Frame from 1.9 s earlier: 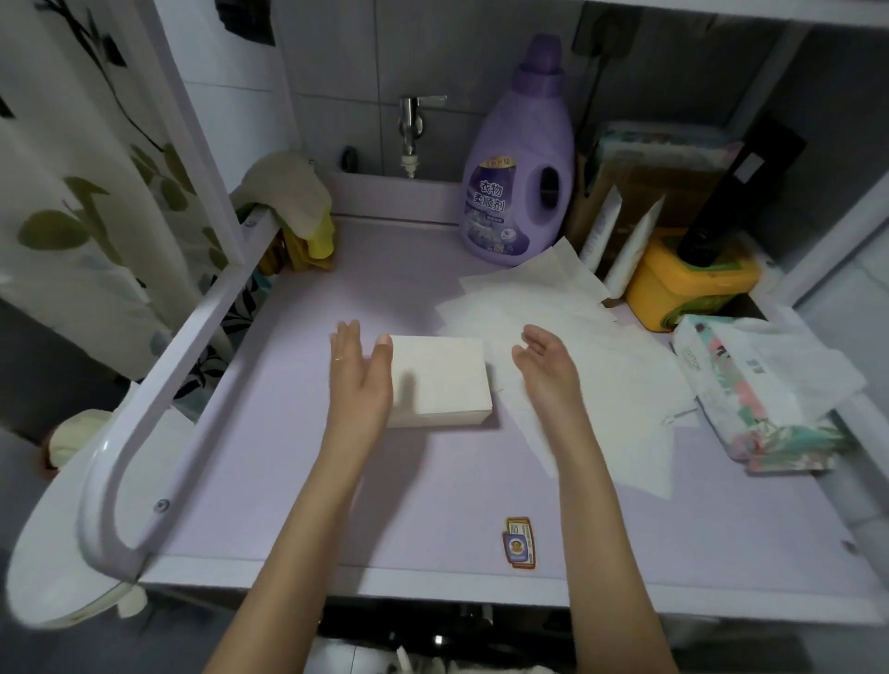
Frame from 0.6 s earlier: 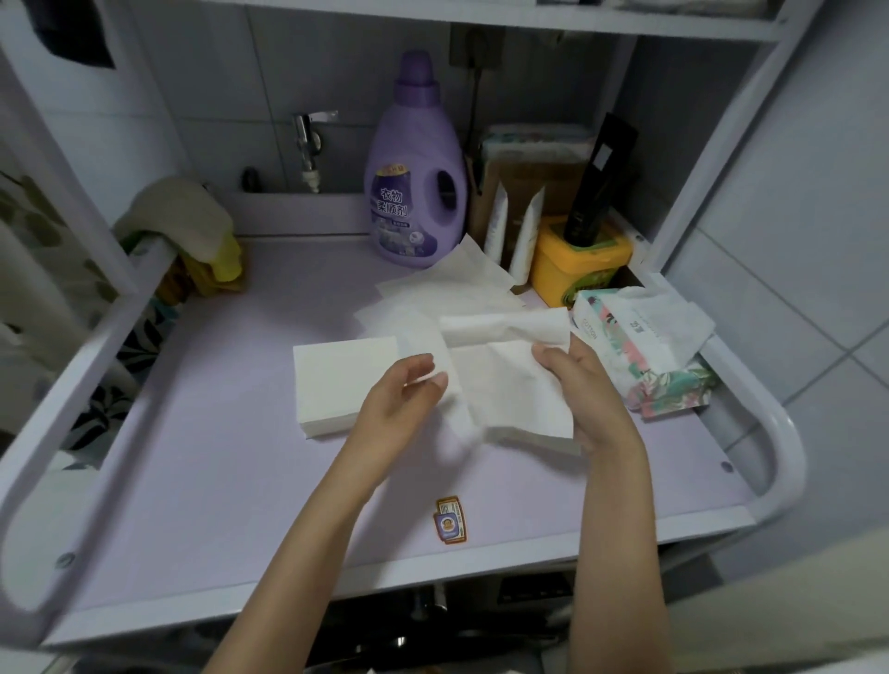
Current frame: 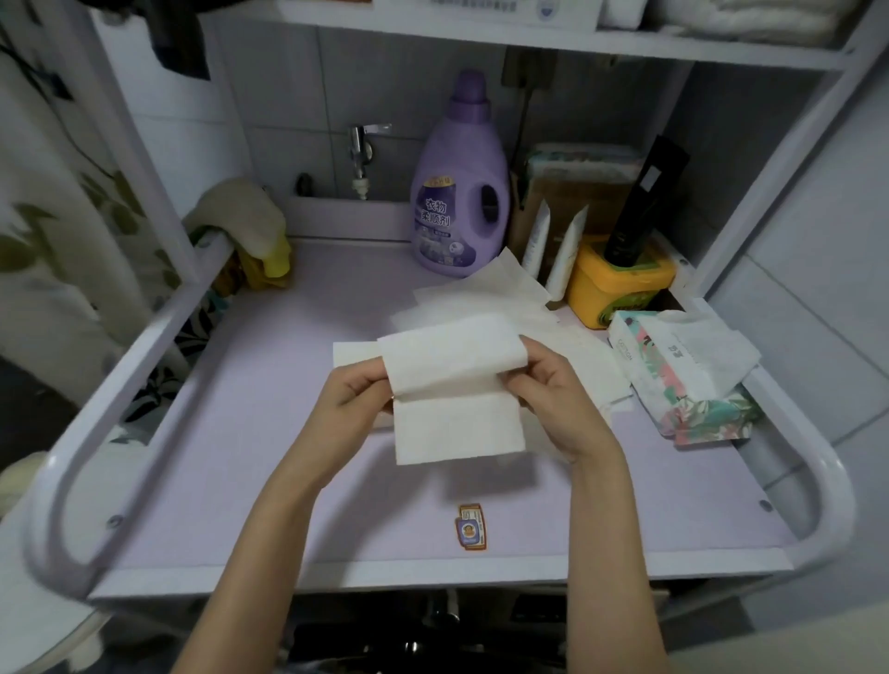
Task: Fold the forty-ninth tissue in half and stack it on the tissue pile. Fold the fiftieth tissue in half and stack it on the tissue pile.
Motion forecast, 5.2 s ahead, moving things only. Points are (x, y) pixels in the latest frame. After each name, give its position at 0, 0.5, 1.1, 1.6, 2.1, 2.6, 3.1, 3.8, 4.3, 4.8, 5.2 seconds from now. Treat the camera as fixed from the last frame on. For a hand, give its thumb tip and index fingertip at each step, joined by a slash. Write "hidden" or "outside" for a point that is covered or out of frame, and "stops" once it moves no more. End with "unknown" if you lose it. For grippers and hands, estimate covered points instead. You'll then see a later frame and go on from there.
stack of folded white tissues: (358, 356) (358, 356) (358, 356) (358, 356) (358, 356) (358, 356) (358, 356) (358, 356) (384, 382) (386, 392) (386, 392)
white tissue: (454, 386) (423, 386) (416, 442) (410, 454) (432, 445) (395, 371) (381, 371) (383, 371) (389, 369) (410, 364) (410, 364)
white tissue: hidden hidden hidden hidden hidden hidden hidden hidden (520, 363) (520, 363) (503, 336)
left hand: (392, 380)/(432, 374) (369, 353)/(382, 346) (412, 455)/(405, 417) (386, 481)/(387, 465) (403, 449)/(399, 420) (363, 357)/(354, 345) (340, 360)/(333, 348) (342, 361)/(330, 345) (336, 346)/(346, 350) (396, 353)/(404, 343) (441, 371)/(434, 334)
right hand: (497, 377)/(478, 351) (462, 353)/(447, 352) (437, 384)/(432, 381) (442, 437)/(451, 418) (466, 415)/(476, 410) (418, 335)/(429, 350) (414, 345)/(434, 358) (410, 348)/(430, 348) (425, 327)/(418, 338) (509, 389)/(502, 364) (544, 328)/(539, 334)

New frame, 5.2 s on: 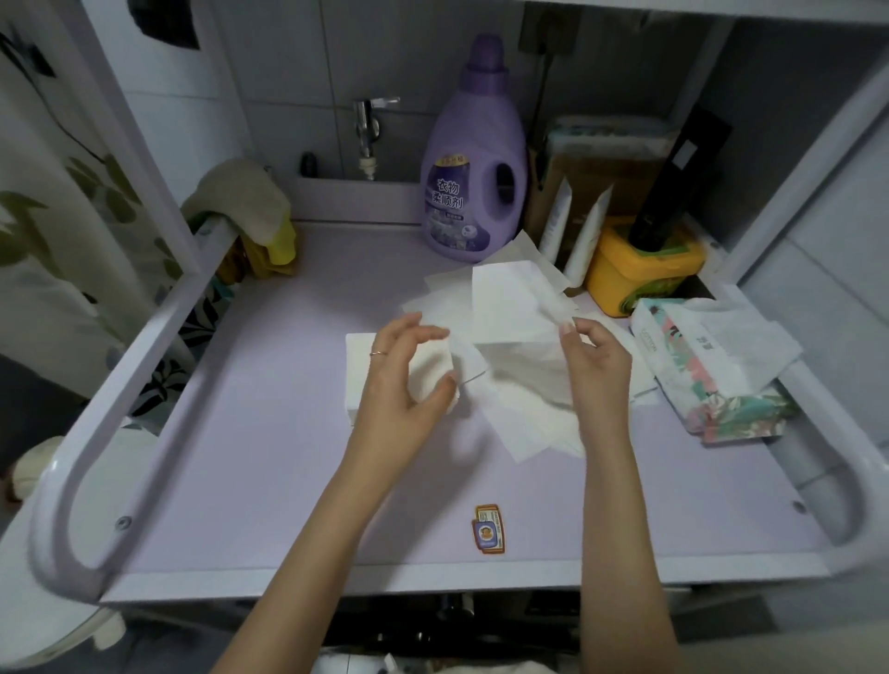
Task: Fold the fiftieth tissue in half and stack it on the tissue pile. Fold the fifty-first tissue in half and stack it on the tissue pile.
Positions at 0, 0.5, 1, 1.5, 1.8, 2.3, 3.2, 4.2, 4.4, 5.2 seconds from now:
white tissue: (522, 331) (484, 374) (448, 338) (438, 358) (422, 377) (416, 362) (401, 365) (423, 360) stops
white tissue: hidden hidden hidden hidden hidden hidden (509, 329) (509, 329) (507, 329) (491, 310)
left hand: (458, 371)/(450, 331) (441, 356)/(450, 331) (407, 345)/(434, 348) (386, 339)/(406, 333) (370, 345)/(392, 331) (373, 330)/(367, 342) (371, 361)/(355, 348) (413, 386)/(405, 381) (414, 385)/(405, 378) (468, 376)/(414, 299)
right hand: (566, 321)/(560, 328) (524, 327)/(517, 292) (496, 324)/(481, 299) (490, 322)/(479, 313) (479, 351)/(472, 339) (474, 323)/(477, 329) (445, 366)/(452, 337) (554, 369)/(565, 353) (516, 343)/(546, 319) (521, 276)/(507, 278)

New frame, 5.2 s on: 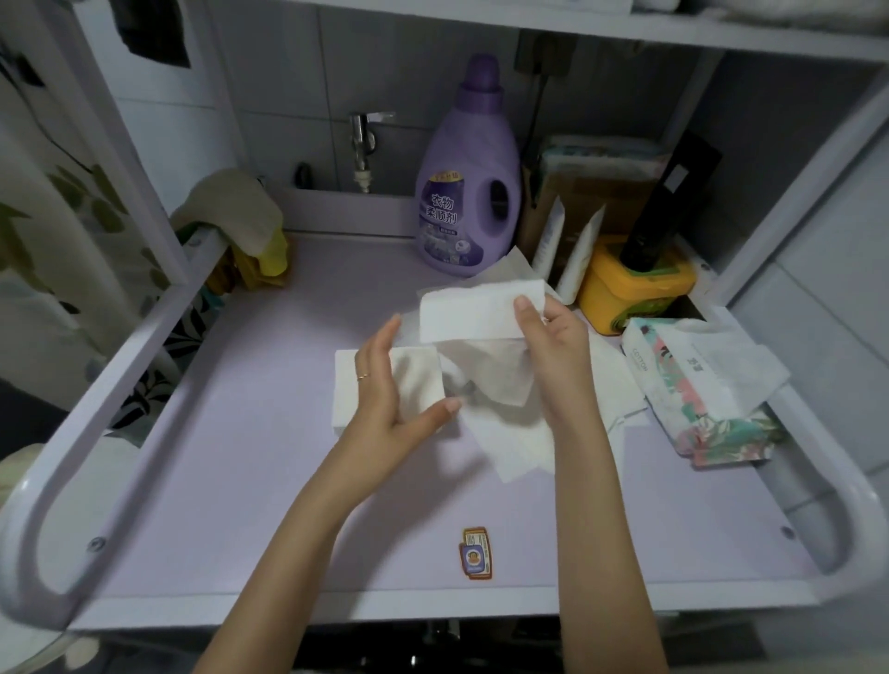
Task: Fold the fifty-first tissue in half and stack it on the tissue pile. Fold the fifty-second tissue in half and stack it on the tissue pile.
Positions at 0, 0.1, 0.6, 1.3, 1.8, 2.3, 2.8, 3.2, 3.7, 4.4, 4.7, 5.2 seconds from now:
stack of folded white tissues: (403, 389) (403, 389) (403, 389) (403, 389) (403, 389) (392, 401) (359, 425) (362, 424) (368, 420) (368, 421) (367, 424) (365, 457)
white tissue: (482, 331) (471, 327) (422, 381) (390, 384) (387, 384) (395, 383) (357, 414) (361, 410) (366, 407) (366, 404) (363, 409) (352, 440)
left hand: (457, 398)/(405, 318) (471, 388)/(413, 303) (384, 357)/(394, 350) (364, 387)/(349, 378) (358, 390)/(332, 369) (347, 374)/(339, 362) (289, 355)/(284, 341) (305, 394)/(287, 394) (307, 385)/(248, 385) (315, 407)/(320, 391) (323, 388)/(350, 386) (365, 391)/(378, 351)
right hand: (513, 296)/(498, 298) (502, 304)/(495, 286) (457, 355)/(456, 347) (420, 349)/(433, 353) (418, 350)/(434, 351) (431, 344)/(426, 336) (402, 392)/(403, 400) (369, 357)/(345, 389) (394, 351)/(394, 345) (408, 374)/(434, 354) (400, 378)/(409, 369) (385, 383)/(386, 337)

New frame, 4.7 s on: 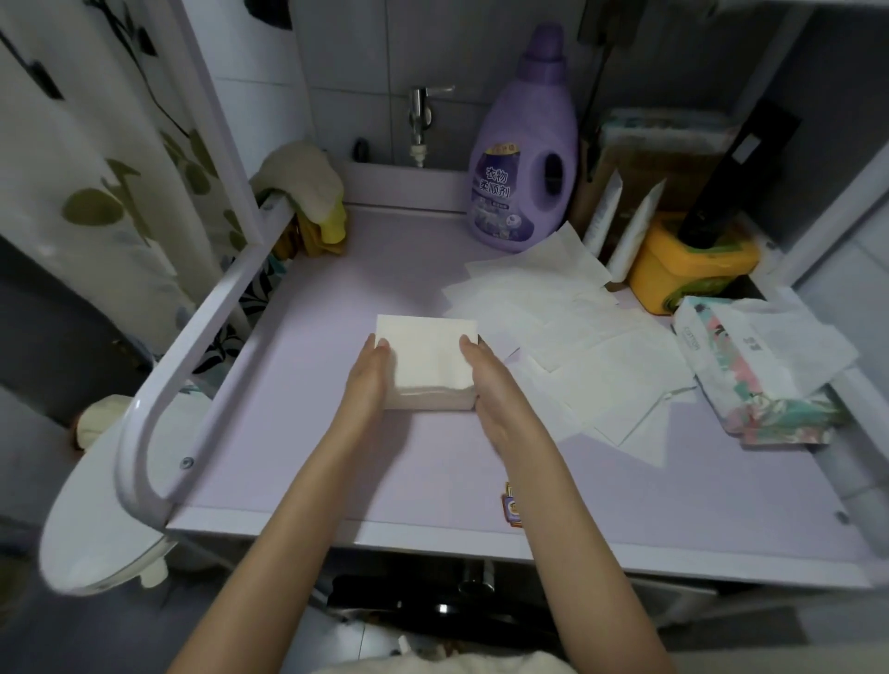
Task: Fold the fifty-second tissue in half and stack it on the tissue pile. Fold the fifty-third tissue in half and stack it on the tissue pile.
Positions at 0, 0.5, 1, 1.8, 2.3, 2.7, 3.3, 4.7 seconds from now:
white tissue: hidden (528, 326) (528, 326) (531, 298) (511, 334) (468, 338) (425, 335) (425, 352)
left hand: (381, 344)/(405, 344) (421, 346)/(432, 313) (427, 346)/(423, 318) (445, 305)/(431, 259) (468, 320)/(480, 311) (438, 312)/(441, 309) (400, 340)/(395, 320) (387, 336)/(390, 322)
right hand: (452, 339)/(459, 334) (438, 341)/(440, 300) (491, 340)/(491, 298) (569, 253)/(563, 269) (571, 275)/(586, 246) (496, 316)/(496, 308) (463, 330)/(475, 349) (454, 333)/(470, 316)

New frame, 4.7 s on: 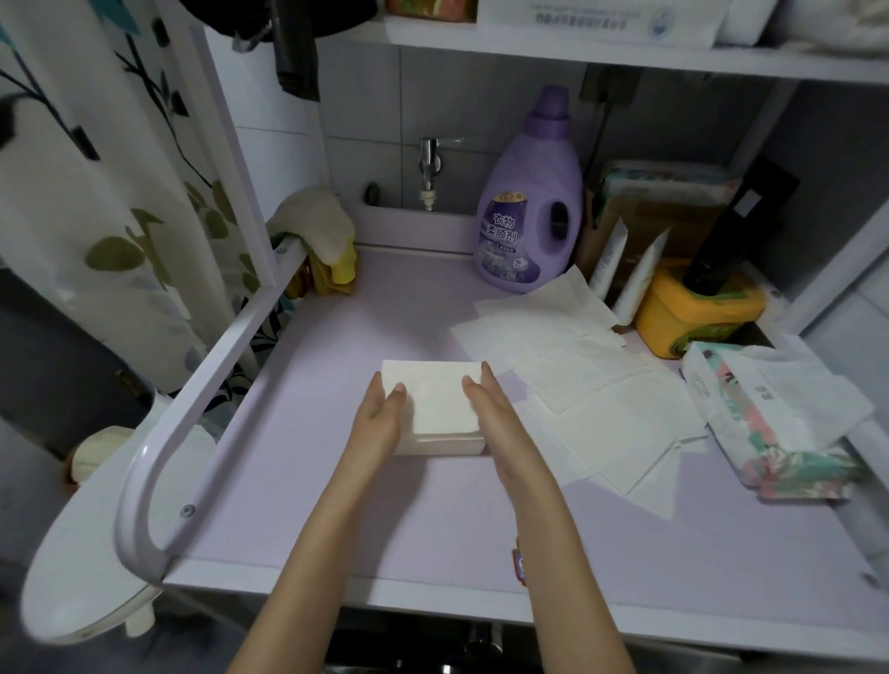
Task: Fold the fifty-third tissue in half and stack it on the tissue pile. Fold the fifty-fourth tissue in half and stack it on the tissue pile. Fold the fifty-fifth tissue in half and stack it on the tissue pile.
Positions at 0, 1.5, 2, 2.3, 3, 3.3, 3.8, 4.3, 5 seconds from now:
stack of folded white tissues: (435, 420) (433, 422) (434, 420) (432, 421) (464, 429) stops
white tissue: (503, 341) (503, 341) (503, 341) (503, 341) (503, 341) (494, 335) (517, 316) (477, 371) (480, 358)
left hand: (397, 381)/(399, 366) (374, 396)/(382, 404) (318, 386)/(316, 396) (351, 350)/(407, 366) (381, 380)/(358, 345) (383, 384)/(359, 329) (504, 376)/(434, 280) (452, 353)/(442, 292) (409, 324)/(402, 330)
right hand: (464, 378)/(478, 359) (435, 349)/(417, 396) (506, 337)/(497, 352) (488, 409)/(465, 407) (491, 376)/(489, 344) (498, 349)/(500, 358) (563, 279)/(552, 278) (508, 350)/(516, 302) (503, 313)/(501, 311)

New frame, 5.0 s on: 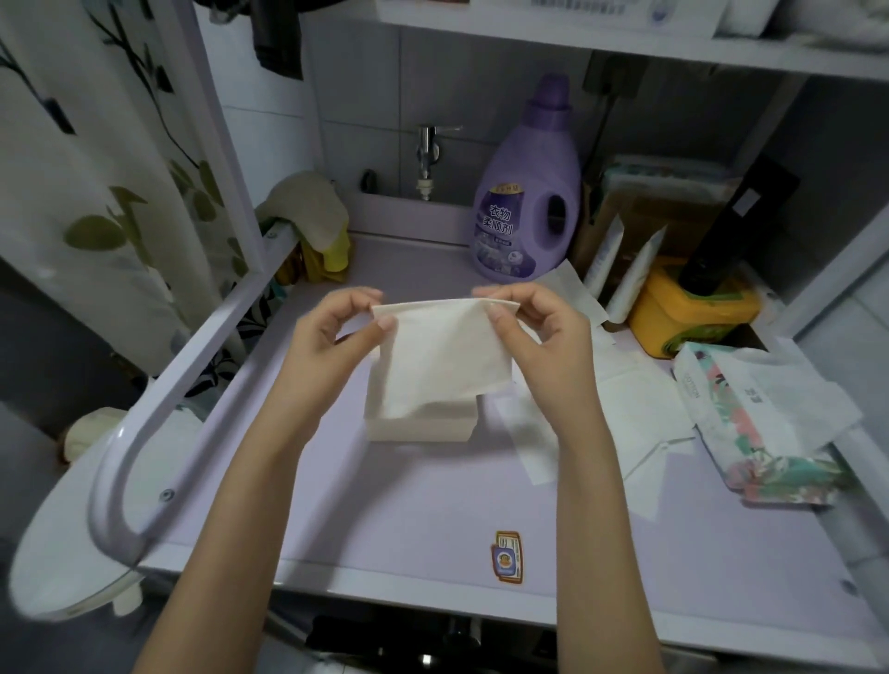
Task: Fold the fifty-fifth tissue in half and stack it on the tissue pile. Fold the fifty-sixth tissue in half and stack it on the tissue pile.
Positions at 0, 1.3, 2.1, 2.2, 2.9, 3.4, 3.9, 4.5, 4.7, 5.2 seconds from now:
white tissue: (442, 352) (421, 385) (446, 377) (446, 377) (446, 377) (446, 377) (446, 377) hidden hidden hidden
white tissue: hidden (517, 318) (517, 318) (512, 312) (480, 266) (482, 321) (449, 336) (421, 382) stops
left hand: (392, 315)/(384, 320) (380, 388)/(366, 376) (432, 389)/(424, 345) (432, 388)/(424, 345) (449, 361)/(426, 278) (442, 322)/(455, 312) (416, 323)/(399, 329) (382, 375)/(371, 368) (382, 379)/(369, 367) (384, 383)/(369, 365)
right hand: (488, 306)/(486, 304) (464, 385)/(474, 406) (500, 344)/(511, 328) (502, 335)/(510, 331) (511, 243)/(517, 242) (504, 274)/(528, 232) (479, 300)/(483, 307) (447, 360)/(463, 375) (446, 361)/(463, 372) (448, 367)/(469, 367)

